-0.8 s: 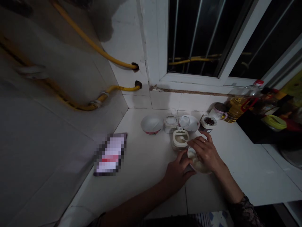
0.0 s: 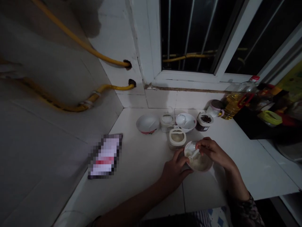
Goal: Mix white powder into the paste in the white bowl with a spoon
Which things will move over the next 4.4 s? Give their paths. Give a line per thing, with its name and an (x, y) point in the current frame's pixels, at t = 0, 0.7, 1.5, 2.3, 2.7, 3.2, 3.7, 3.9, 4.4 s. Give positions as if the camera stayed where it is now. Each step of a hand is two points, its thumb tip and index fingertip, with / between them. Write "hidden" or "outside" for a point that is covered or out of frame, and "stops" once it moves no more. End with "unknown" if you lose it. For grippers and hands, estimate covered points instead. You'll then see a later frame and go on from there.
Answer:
small white plastic spoon: (195, 152) (201, 148) (192, 134) (200, 144) (195, 152) (200, 146) (200, 144) (196, 137) (187, 137)
right hand: (199, 147)/(196, 151) (205, 141)/(204, 144) (203, 130)/(200, 131) (206, 137)/(204, 142) (198, 144)/(196, 148) (206, 139)/(204, 141) (206, 138)/(204, 139) (204, 133)/(202, 134) (198, 141)/(191, 140)

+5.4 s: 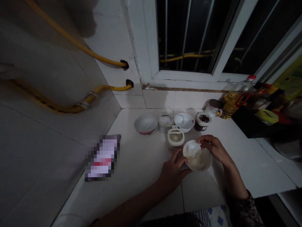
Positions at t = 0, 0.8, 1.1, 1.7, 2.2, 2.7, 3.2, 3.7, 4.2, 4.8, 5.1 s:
small white plastic spoon: (198, 151) (199, 143) (190, 133) (190, 135) (194, 151) (199, 145) (192, 136) (185, 136) (201, 148) (201, 147) (202, 144)
right hand: (200, 141)/(198, 145) (205, 137)/(203, 138) (201, 130)/(198, 131) (202, 133)/(199, 135) (196, 143)/(196, 148) (204, 138)/(202, 139) (201, 132)/(199, 133) (197, 141)/(192, 141) (205, 141)/(203, 145) (207, 141)/(204, 142) (208, 139)/(206, 139)

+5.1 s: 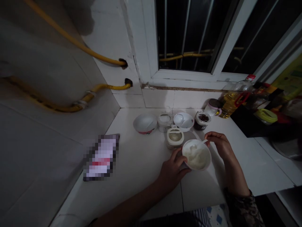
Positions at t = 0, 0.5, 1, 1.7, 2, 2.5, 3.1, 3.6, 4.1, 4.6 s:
small white plastic spoon: (201, 144) (182, 137) (201, 142) (200, 142) (199, 147) (198, 153) (199, 150) (197, 149) (199, 149) (200, 142)
right hand: (207, 138)/(205, 139) (192, 139)/(188, 139) (203, 138)/(202, 143) (207, 138)/(205, 138) (205, 141)/(203, 142) (203, 147)/(201, 150) (205, 144)/(203, 145) (203, 144)/(201, 147) (204, 143)/(202, 143) (207, 139)/(205, 138)

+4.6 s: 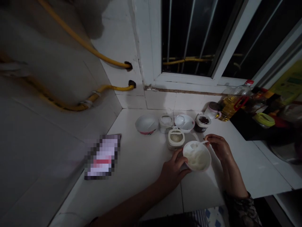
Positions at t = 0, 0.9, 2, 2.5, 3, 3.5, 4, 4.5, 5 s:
small white plastic spoon: (201, 144) (179, 136) (196, 144) (192, 151) (196, 151) (199, 145) (182, 139) (199, 145) (196, 149)
right hand: (207, 140)/(206, 140) (190, 138)/(182, 139) (200, 140)/(198, 142) (197, 144)/(196, 150) (200, 144)/(199, 145) (205, 141)/(202, 140) (192, 140)/(189, 140) (206, 138)/(205, 143) (202, 142)/(199, 143)

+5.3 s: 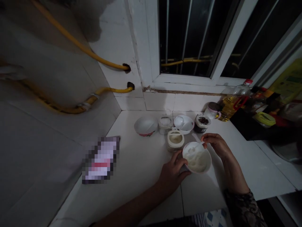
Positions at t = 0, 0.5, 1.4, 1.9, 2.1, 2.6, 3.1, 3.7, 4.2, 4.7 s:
small white plastic spoon: (198, 146) (192, 137) (194, 145) (194, 153) (194, 148) (197, 149) (197, 143) (186, 138) (198, 147) (197, 150)
right hand: (204, 141)/(201, 140) (201, 134)/(199, 134) (199, 142)/(197, 146) (198, 147)/(197, 153) (199, 144)/(197, 149) (205, 143)/(202, 143) (203, 138)/(202, 138) (198, 139)/(194, 140) (203, 143)/(200, 148) (202, 143)/(200, 145)

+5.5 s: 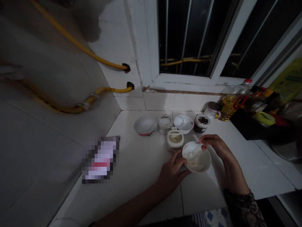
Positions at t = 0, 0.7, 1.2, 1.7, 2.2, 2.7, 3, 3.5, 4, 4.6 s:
small white plastic spoon: (197, 149) (181, 139) (194, 145) (197, 148) (197, 149) (193, 140) (182, 138) (200, 144) (197, 153) (199, 148)
right hand: (202, 143)/(200, 143) (191, 143)/(186, 144) (200, 141)/(198, 145) (201, 142)/(200, 143) (202, 142)/(200, 143) (199, 136)/(198, 137) (193, 140)/(188, 140) (205, 137)/(203, 142) (201, 145)/(199, 148) (205, 141)/(203, 142)

